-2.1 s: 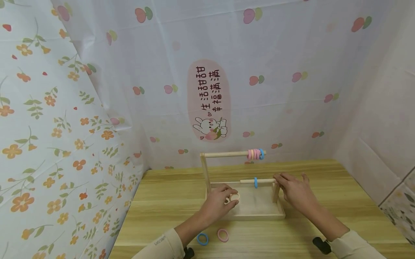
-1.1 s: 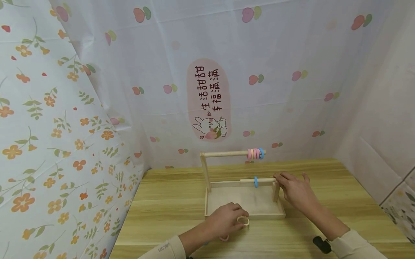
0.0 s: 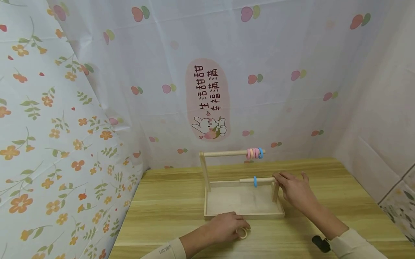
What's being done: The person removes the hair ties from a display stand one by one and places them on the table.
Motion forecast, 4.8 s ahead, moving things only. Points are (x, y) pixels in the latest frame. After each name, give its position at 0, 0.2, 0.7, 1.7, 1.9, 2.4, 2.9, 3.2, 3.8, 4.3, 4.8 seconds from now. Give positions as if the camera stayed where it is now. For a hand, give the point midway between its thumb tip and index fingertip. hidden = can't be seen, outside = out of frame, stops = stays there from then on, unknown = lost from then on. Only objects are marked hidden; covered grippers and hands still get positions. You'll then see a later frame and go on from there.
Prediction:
left hand: (248, 234) (248, 235) (251, 230) (241, 191) (242, 188) (246, 182) (251, 182) (253, 182) (257, 182) stops

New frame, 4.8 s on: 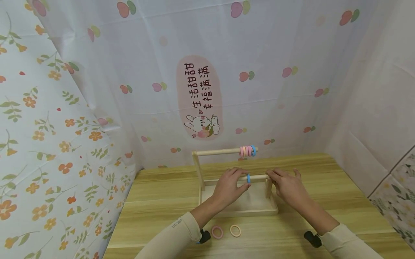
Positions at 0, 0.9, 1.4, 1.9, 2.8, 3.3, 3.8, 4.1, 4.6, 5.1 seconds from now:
blue hair tie: (249, 179) (240, 179) (232, 179) (227, 184) (235, 201) (244, 210) (249, 219) (251, 225) (252, 229) (252, 230)
left hand: (252, 180) (243, 180) (237, 180) (231, 185) (239, 202) (249, 212) (255, 220) (256, 225) (257, 229) (257, 231)

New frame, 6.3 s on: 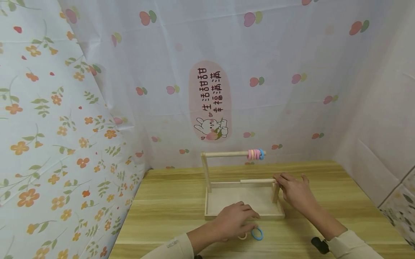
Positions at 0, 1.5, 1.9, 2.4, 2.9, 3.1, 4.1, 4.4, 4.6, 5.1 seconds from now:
left hand: (261, 223) (215, 171) (205, 163) (207, 153) stops
right hand: (279, 182) (279, 182) (279, 182) (279, 182) (279, 182) (278, 182) (274, 162) (269, 156) (265, 155) (264, 154)

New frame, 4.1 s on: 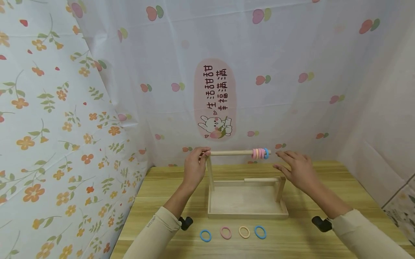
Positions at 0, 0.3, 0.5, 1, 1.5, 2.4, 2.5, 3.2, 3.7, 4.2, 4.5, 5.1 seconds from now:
blue hair tie: (267, 153) (267, 153) (267, 153) (267, 152) (272, 151) (275, 162) (276, 163) (277, 178) (277, 190) (278, 204) (278, 212) (278, 225)
right hand: (279, 161) (274, 155) (270, 155) (268, 153) (273, 152) (277, 163) (277, 164) (276, 179) (275, 191) (274, 206) (276, 214) (276, 228)

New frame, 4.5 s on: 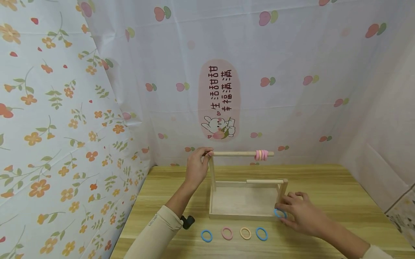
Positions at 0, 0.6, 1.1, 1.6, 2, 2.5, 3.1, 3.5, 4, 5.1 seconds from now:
blue hair tie: (280, 214) (280, 227) (278, 233) (278, 234) stops
right hand: (279, 216) (278, 230) (279, 237) (279, 240) (278, 241) (278, 221) (292, 193) (291, 178) (282, 161) (267, 156)

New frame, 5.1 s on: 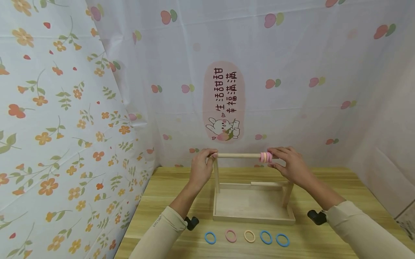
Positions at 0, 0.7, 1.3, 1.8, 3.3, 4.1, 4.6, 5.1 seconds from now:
pink hair tie: (270, 157) (273, 156) (281, 158) (282, 165) (261, 201) (250, 214) (242, 223) (235, 230)
right hand: (272, 159) (273, 158) (282, 160) (283, 166) (260, 204) (249, 218) (241, 228) (234, 232)

